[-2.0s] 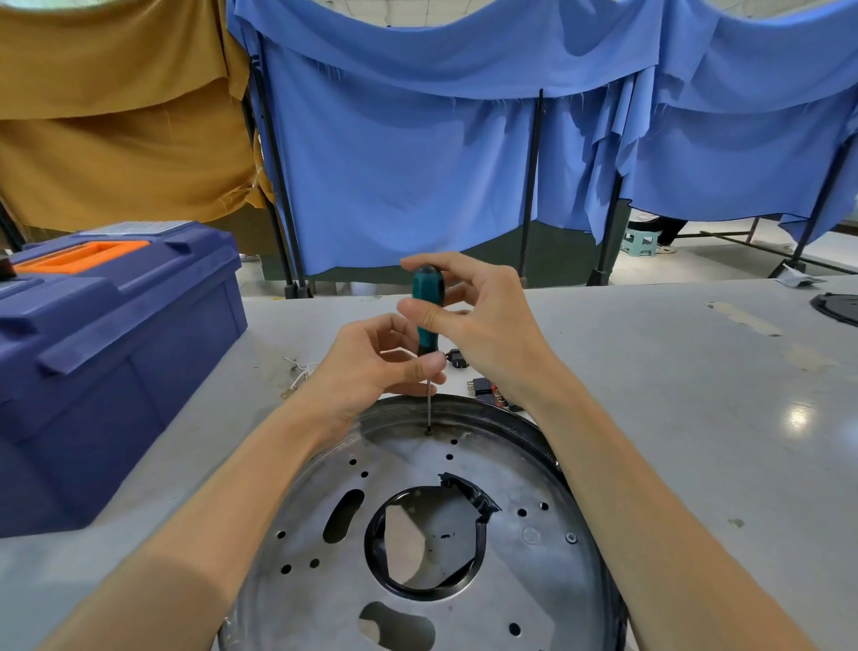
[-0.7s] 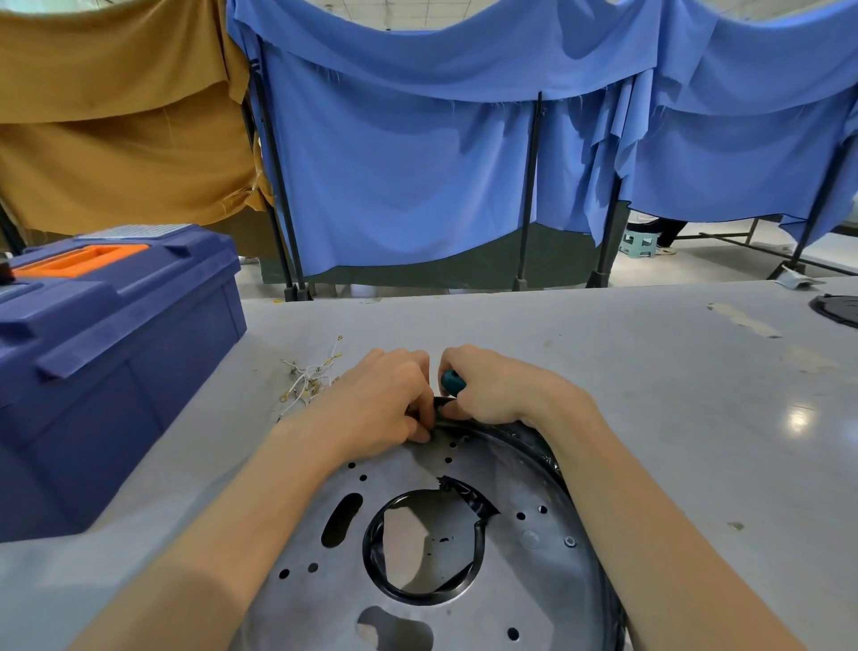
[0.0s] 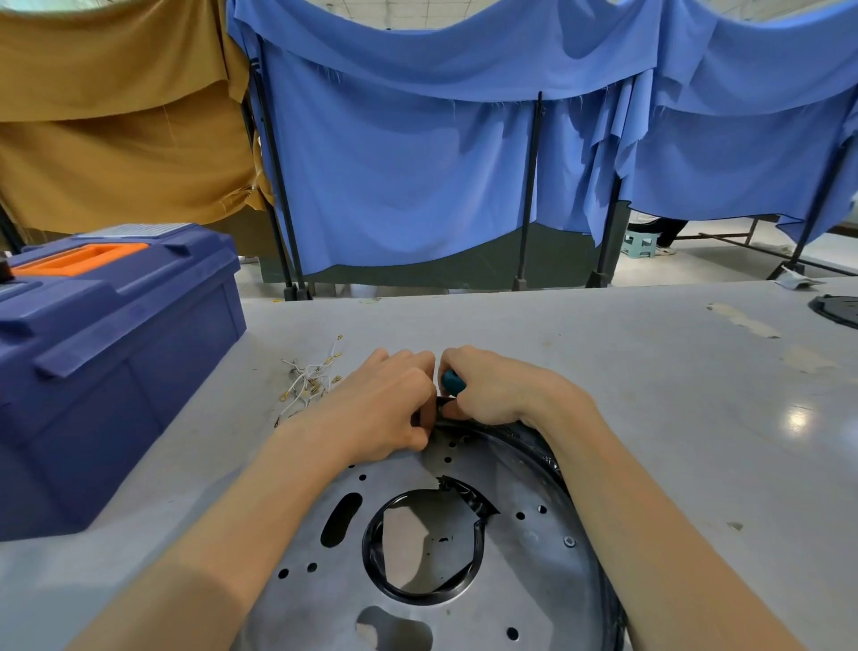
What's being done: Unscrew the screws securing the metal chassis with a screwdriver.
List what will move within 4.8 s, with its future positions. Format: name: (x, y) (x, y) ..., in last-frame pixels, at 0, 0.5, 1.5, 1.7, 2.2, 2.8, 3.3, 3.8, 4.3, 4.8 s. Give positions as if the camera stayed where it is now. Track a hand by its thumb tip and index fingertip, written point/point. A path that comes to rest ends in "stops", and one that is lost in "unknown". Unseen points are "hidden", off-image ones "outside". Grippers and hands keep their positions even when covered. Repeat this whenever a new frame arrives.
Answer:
teal-handled screwdriver: (453, 384) (453, 383) (450, 344) (476, 327) (573, 394) (575, 402) (550, 393) (486, 367) (479, 367) (480, 359)
round metal chassis: (424, 542) (424, 542) (424, 542) (424, 542) (402, 544) (400, 545) (398, 533) (400, 525) (392, 525) (420, 525)
long silver screw: hidden hidden (439, 384) (452, 357) (505, 398) (558, 438) stops
left hand: (433, 422)/(423, 417) (435, 418)/(425, 415) (433, 371)/(426, 367) (431, 345)/(435, 333) (404, 413)/(424, 416) (400, 411)/(419, 412) (390, 408)/(399, 408) (410, 397)/(420, 389) (411, 402)/(417, 388) (396, 408)/(394, 397)
right hand: (446, 404)/(441, 388) (441, 404)/(441, 390) (438, 384)/(436, 350) (460, 370)/(459, 347) (543, 410)/(542, 396) (551, 413)/(550, 405) (502, 440)/(524, 418) (477, 405)/(486, 395) (474, 404)/(481, 395) (475, 397)/(480, 390)

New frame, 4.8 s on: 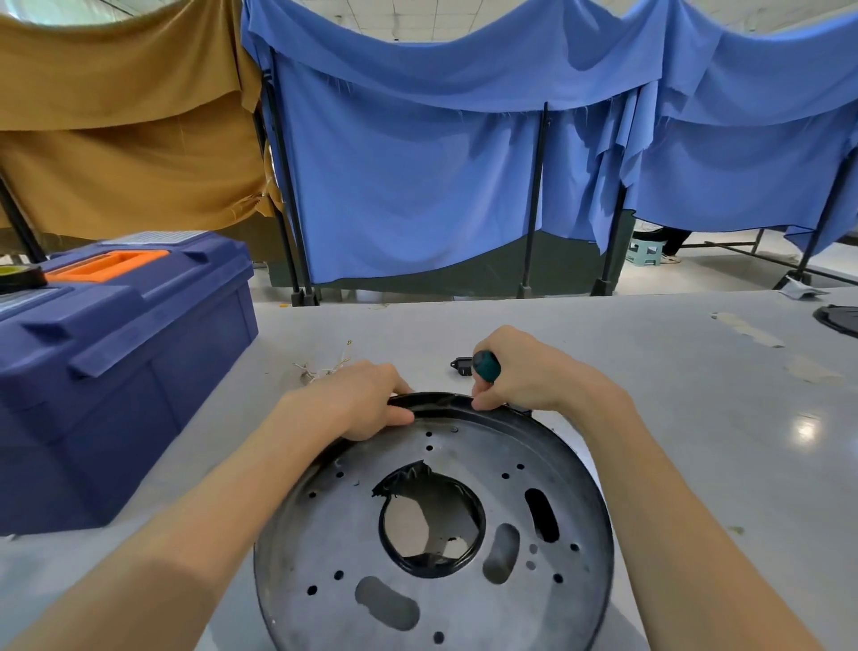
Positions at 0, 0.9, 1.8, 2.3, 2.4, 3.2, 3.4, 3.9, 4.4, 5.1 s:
teal-handled screwdriver: (488, 365) (525, 316) (470, 355) (466, 355) (462, 354) (443, 344) stops
round metal chassis: (430, 523) (430, 539) (428, 544) (427, 544) (427, 544) (426, 552) stops
left hand: (407, 411)/(404, 401) (407, 415)/(401, 423) (411, 416)/(412, 426) (413, 416)/(407, 426) (415, 416)/(408, 424) (457, 349)/(464, 351) (465, 359)/(456, 354) (467, 369)/(470, 359) (461, 356)/(461, 350) (448, 358)/(452, 366)
right hand: (483, 402)/(488, 394) (506, 249)/(501, 289) (452, 292)/(476, 325) (443, 297)/(466, 325) (433, 304)/(458, 318) (415, 310)/(444, 290) (426, 313)/(428, 292) (417, 317)/(411, 290) (432, 314)/(412, 270) (426, 306)/(417, 292)

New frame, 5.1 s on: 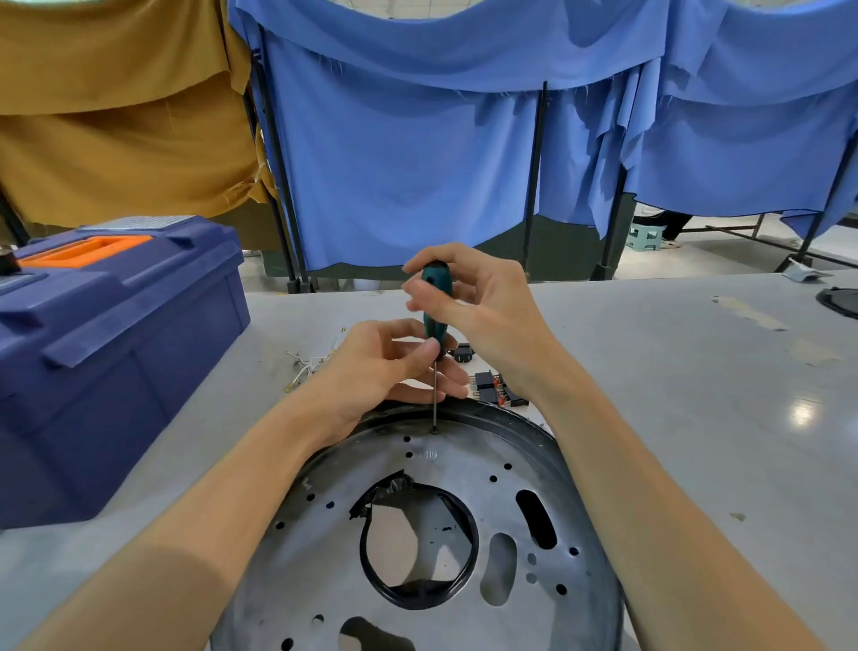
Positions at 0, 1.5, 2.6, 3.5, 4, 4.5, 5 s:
left hand: (441, 343)/(446, 352) (440, 332)/(450, 342) (442, 355)/(432, 349) (447, 349)/(433, 355) (442, 333)/(443, 346) (439, 333)/(456, 338) (439, 338)/(449, 347)
right hand: (417, 289)/(408, 275) (426, 296)/(408, 248) (405, 295)/(400, 270) (411, 287)/(404, 258) (414, 293)/(409, 249) (426, 292)/(408, 247) (428, 289)/(405, 263)

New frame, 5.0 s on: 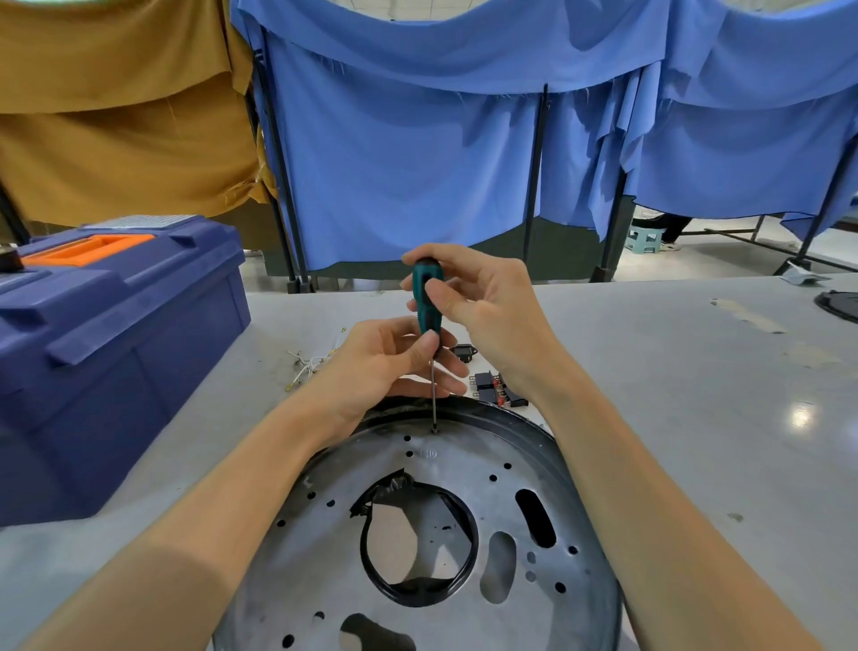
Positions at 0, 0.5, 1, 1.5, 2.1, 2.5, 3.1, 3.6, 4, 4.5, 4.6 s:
right hand: (429, 288)/(407, 263) (411, 288)/(410, 275) (407, 290)/(402, 258) (427, 293)/(409, 252) (407, 297)/(404, 262) (414, 289)/(413, 246) (401, 292)/(403, 258) (429, 286)/(422, 242) (425, 289)/(417, 254) (407, 293)/(408, 259) (424, 286)/(420, 248)

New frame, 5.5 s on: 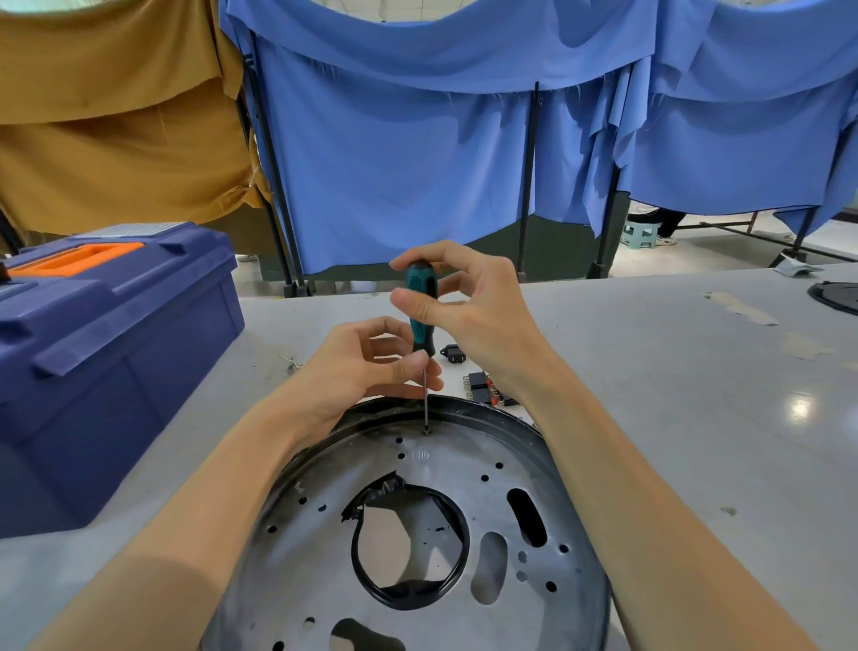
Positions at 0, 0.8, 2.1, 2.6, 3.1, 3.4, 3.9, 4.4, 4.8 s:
right hand: (395, 291)/(396, 266) (415, 285)/(408, 252) (409, 286)/(406, 247) (412, 278)/(401, 262) (409, 289)/(412, 250) (412, 287)/(406, 252) (405, 284)/(402, 256) (415, 289)/(404, 251) (418, 278)/(410, 257)

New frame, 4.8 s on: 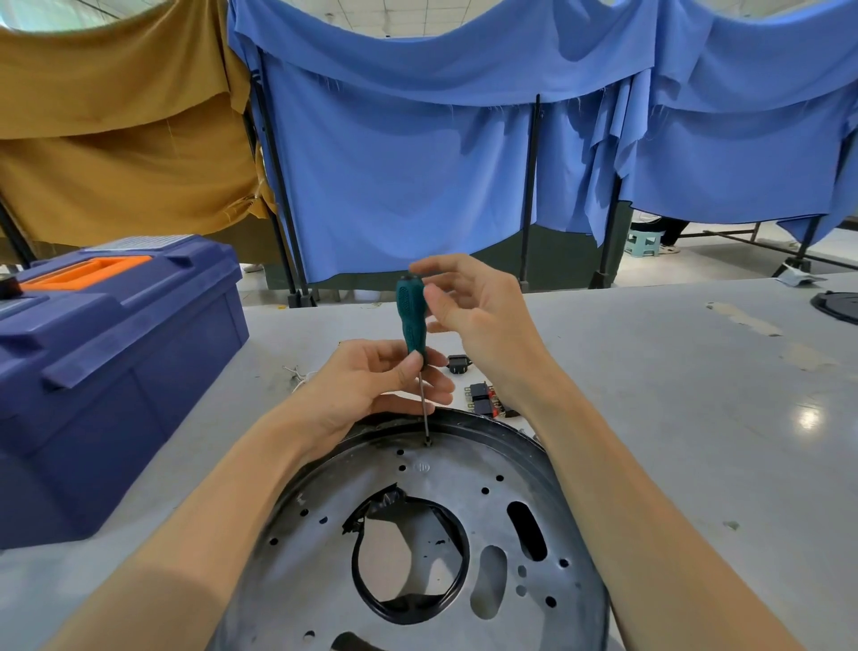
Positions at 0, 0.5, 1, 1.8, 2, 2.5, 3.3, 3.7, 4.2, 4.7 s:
teal-handled screwdriver: (416, 345) (424, 348) (449, 320) (456, 391) (455, 390) (454, 390) (456, 390) (473, 351) (513, 349) (592, 410)
long silver screw: (428, 442) (426, 443) (428, 442) (428, 442) (427, 442) (427, 435) (427, 424) (446, 387) (487, 369) (553, 420)
left hand: (425, 358)/(440, 364) (431, 361)/(431, 366) (435, 393)/(429, 376) (439, 421)/(431, 417) (435, 434)/(435, 436) (414, 434)/(428, 437) (422, 397)/(425, 397) (432, 366)/(429, 365) (435, 375)/(432, 354) (426, 422)/(429, 427)
right hand: (418, 293)/(410, 272) (393, 309)/(400, 277) (435, 276)/(434, 243) (459, 437)/(454, 416) (459, 436)/(455, 415) (462, 437)/(455, 414) (453, 437)/(457, 415) (439, 384)/(453, 385) (495, 383)/(507, 382) (566, 421)/(572, 398)

